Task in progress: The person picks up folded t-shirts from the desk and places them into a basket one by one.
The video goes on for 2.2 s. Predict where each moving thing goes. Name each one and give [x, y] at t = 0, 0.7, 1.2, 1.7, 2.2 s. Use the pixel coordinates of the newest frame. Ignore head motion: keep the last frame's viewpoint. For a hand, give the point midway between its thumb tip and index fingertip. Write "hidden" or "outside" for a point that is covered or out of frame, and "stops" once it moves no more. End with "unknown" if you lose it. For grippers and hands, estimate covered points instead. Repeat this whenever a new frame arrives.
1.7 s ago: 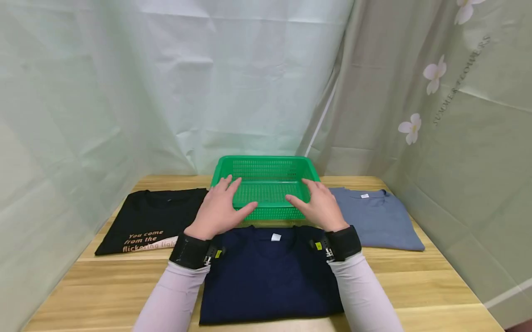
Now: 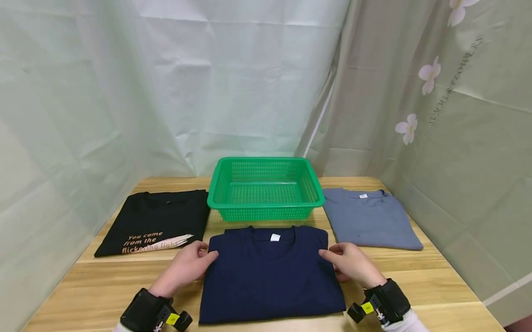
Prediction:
navy folded t-shirt: [271, 274] [272, 272] [274, 271] [278, 264] [276, 243]
left hand: [203, 252] [214, 251] [212, 250] [210, 241] [206, 221]
right hand: [316, 252] [306, 253] [318, 250] [329, 242] [326, 222]

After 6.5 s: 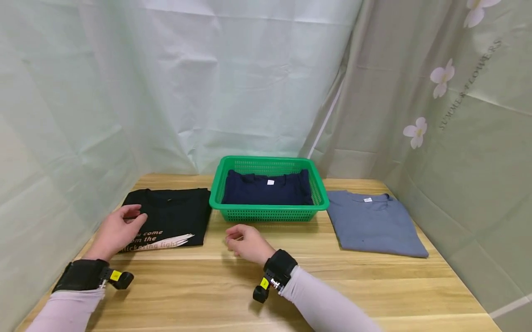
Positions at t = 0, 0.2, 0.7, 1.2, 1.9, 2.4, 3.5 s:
black printed folded t-shirt: [163, 218] [163, 218] [163, 218] [162, 221] [159, 232] [159, 239] [161, 258]
left hand: [132, 211] [127, 210] [126, 211] [130, 222] [128, 232] [128, 237] [127, 250]
right hand: [216, 239] [201, 237] [185, 231] [188, 240] [188, 253] [189, 260] [188, 282]

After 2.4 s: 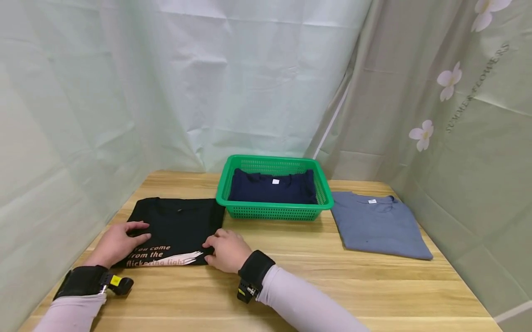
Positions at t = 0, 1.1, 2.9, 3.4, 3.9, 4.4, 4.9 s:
black printed folded t-shirt: [170, 231] [173, 247] [164, 253] [151, 243] [153, 231] [182, 222] [217, 216]
left hand: [137, 231] [137, 244] [118, 237] unknown
right hand: [195, 255] [195, 275] [205, 238] [200, 226] [202, 211] [228, 204] [257, 199]

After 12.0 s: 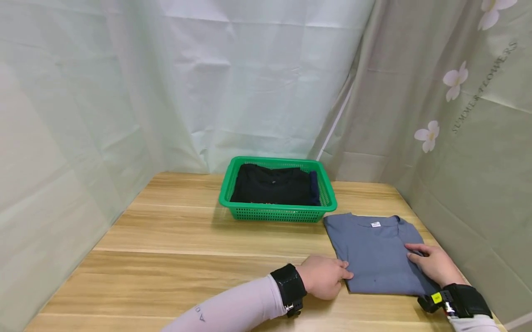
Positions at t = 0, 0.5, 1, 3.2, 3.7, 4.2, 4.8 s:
gray-blue folded t-shirt: [382, 255] [383, 259] [385, 259] [406, 231] [390, 219] [367, 208] [332, 198]
left hand: [338, 281] [341, 269] [338, 252] [354, 219] [338, 206] [317, 198] [283, 188]
right hand: [400, 251] [406, 252] [418, 260] [437, 222] unknown

